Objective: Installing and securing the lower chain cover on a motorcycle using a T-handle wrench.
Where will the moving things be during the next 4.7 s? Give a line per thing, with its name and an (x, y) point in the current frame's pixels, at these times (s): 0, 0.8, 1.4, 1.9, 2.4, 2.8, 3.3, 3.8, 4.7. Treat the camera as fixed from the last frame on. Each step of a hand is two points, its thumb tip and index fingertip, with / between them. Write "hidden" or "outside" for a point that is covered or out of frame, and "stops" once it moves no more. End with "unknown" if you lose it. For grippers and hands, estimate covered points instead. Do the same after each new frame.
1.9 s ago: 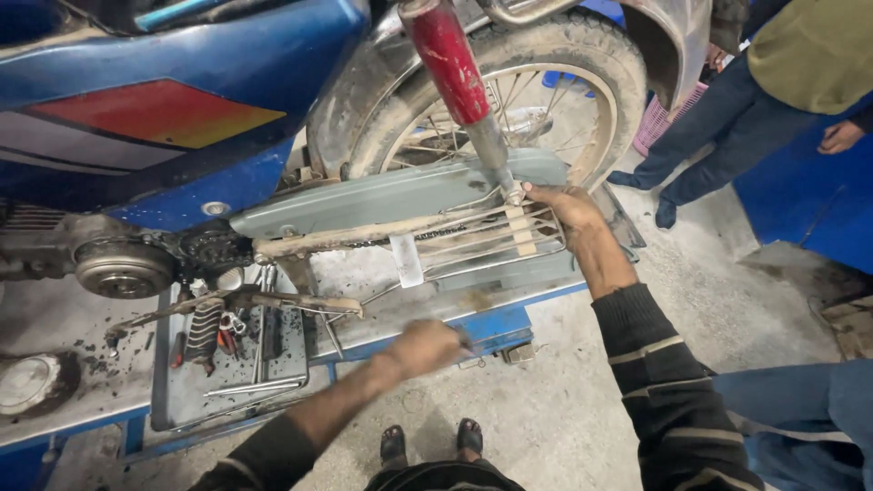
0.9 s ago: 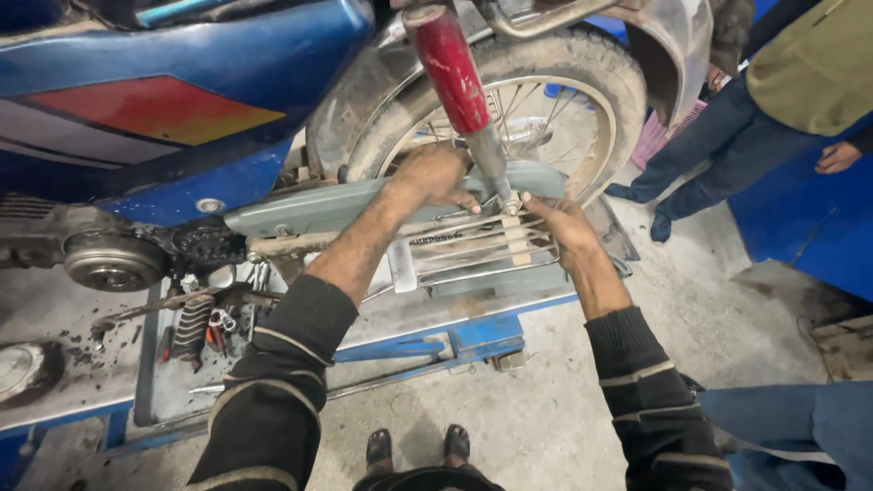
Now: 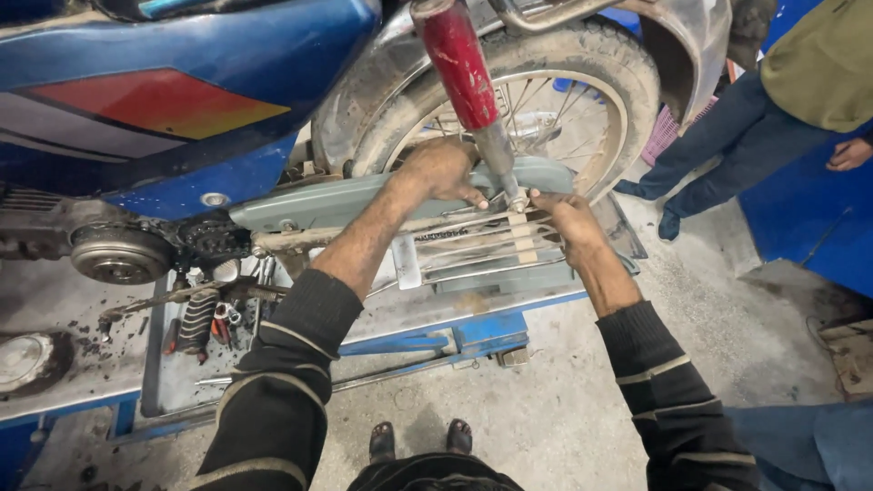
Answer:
left hand: (489, 210)/(472, 177) (486, 210)/(471, 180) (494, 208)/(478, 171) (501, 214)/(476, 187) (497, 210)/(482, 181) (502, 211)/(482, 183) (497, 212)/(482, 180) (508, 206)/(497, 174) (507, 208)/(493, 179)

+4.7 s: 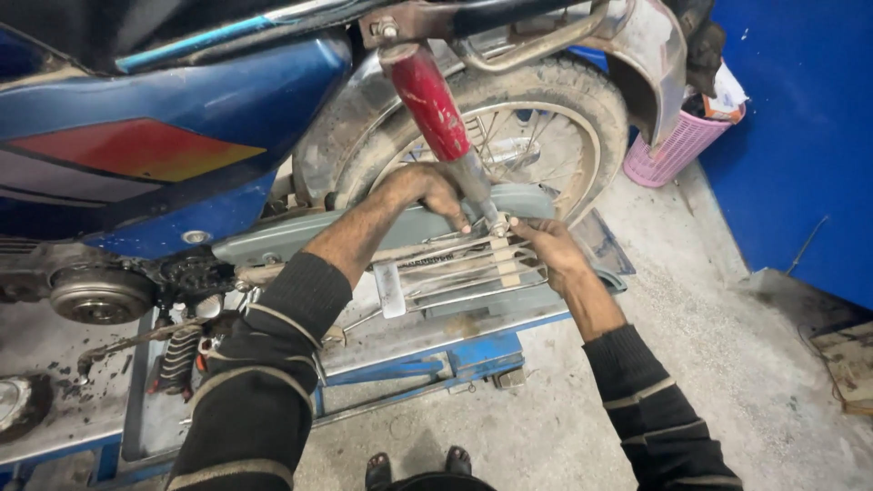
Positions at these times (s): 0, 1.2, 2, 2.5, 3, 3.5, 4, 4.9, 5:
left hand: (487, 230)/(474, 202) (493, 226)/(462, 203) (475, 224)/(455, 213) (480, 216)/(464, 207) (485, 221)/(466, 204) (496, 227)/(474, 212) (491, 225)/(468, 211) stops

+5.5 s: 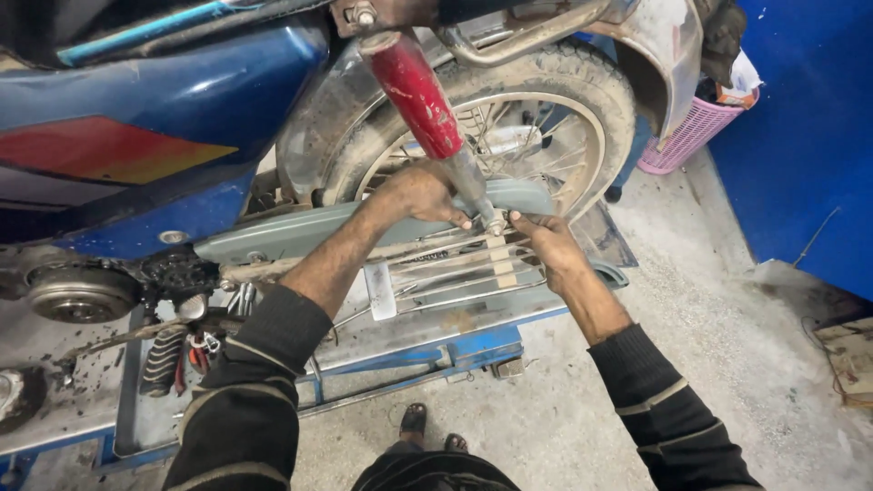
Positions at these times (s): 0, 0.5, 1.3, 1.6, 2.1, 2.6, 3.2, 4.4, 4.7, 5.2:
steel T-handle wrench: (348, 319) (348, 319) (348, 319) (348, 319) (348, 319) (348, 319) (348, 319) (348, 319) (348, 319) (329, 332)
left hand: (478, 229)/(466, 201) (477, 227)/(463, 202) (478, 224)/(468, 198) (477, 227)/(472, 197) (478, 228)/(465, 202) (481, 227)/(468, 201) (477, 227)/(466, 200) (436, 231)/(433, 183) (373, 325)/(357, 303) (283, 428)/(286, 432)
right hand: (506, 214)/(507, 222) (506, 212)/(507, 222) (504, 216)/(508, 223) (505, 212)/(503, 221) (507, 215)/(508, 222) (506, 215)/(510, 221) (505, 215)/(509, 221) (503, 274)/(499, 275) (394, 339)/(396, 334) (327, 333)/(345, 333)

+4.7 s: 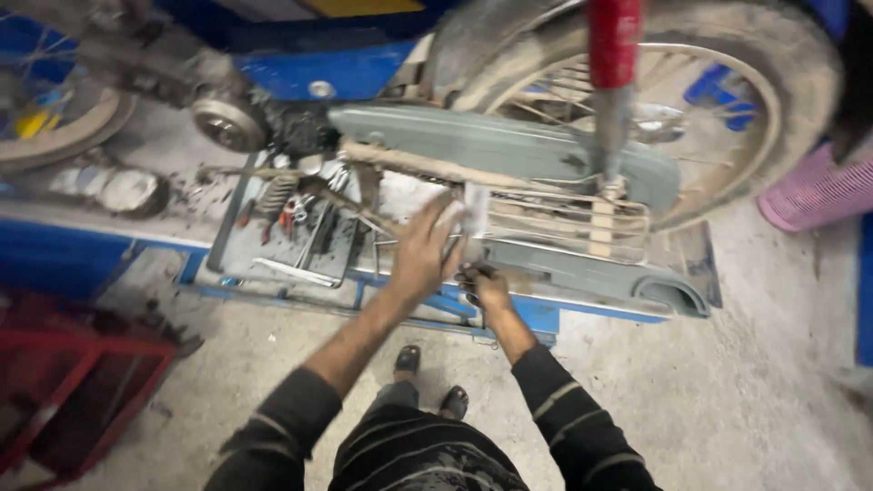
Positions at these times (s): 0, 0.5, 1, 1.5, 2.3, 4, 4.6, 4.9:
steel T-handle wrench: (386, 243) (391, 236) (380, 261) (637, 360) (851, 332) (820, 242) (816, 225) (771, 235)
left hand: (472, 236)/(468, 208) (348, 302)/(348, 307) (366, 278)/(368, 290) (633, 355)/(626, 350) (657, 284)/(660, 292) (683, 154)/(692, 167) (674, 181)/(709, 189) (675, 183)/(708, 188)
right hand: (463, 270)/(465, 268) (401, 244)/(415, 252) (437, 265)/(443, 277) (592, 403)/(598, 398) (617, 389)/(668, 353) (633, 367)/(662, 336) (656, 386)/(663, 331) (630, 379)/(648, 333)

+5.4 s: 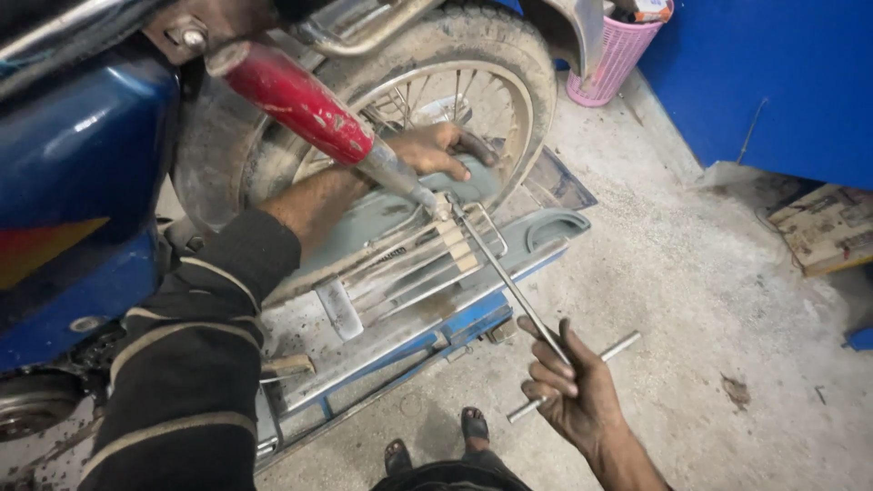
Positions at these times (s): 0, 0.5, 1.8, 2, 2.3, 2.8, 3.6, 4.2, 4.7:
left hand: (470, 179)/(495, 165) (366, 198)/(371, 196) (530, 289)/(539, 312) (530, 290)/(539, 313) (529, 288)/(536, 312) stops
right hand: (561, 327)/(517, 324) (578, 329)/(527, 341) (592, 386)/(590, 374) (560, 390)/(580, 365) (601, 364)/(575, 384) (596, 357)/(569, 378) (579, 393)/(608, 371) (598, 372)/(578, 380) (595, 358)/(564, 372)

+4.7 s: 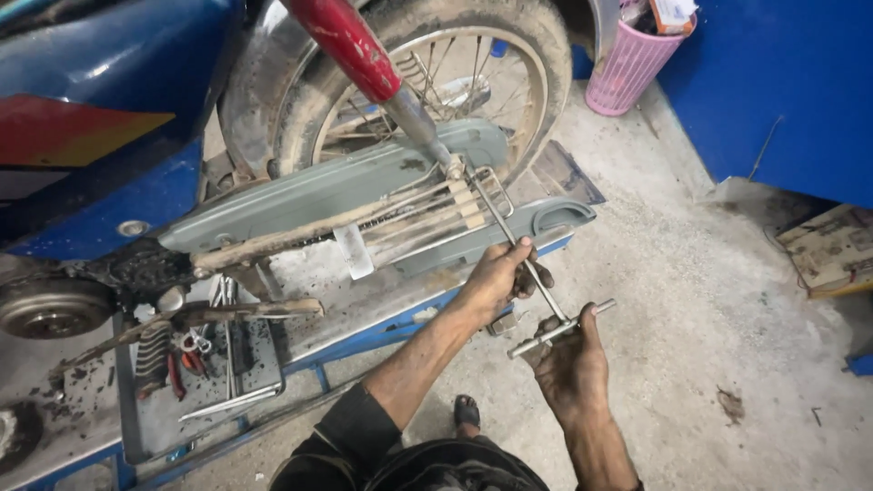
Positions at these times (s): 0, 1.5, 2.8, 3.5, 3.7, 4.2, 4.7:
steel T-handle wrench: (518, 250) (522, 251) (516, 253) (520, 259) (487, 275) (270, 340) (223, 365)
left hand: (530, 242)/(535, 261) (529, 240)/(536, 259) (524, 238)/(530, 258) (530, 251)/(542, 270) (492, 255)/(502, 278) (268, 310)/(291, 331) (228, 326)/(238, 356)
right hand: (590, 308)/(561, 320) (544, 345)/(591, 312) (598, 314)/(556, 327) (559, 329)/(541, 336) (523, 347)/(507, 324) (303, 402)/(301, 386) (242, 443)/(239, 397)

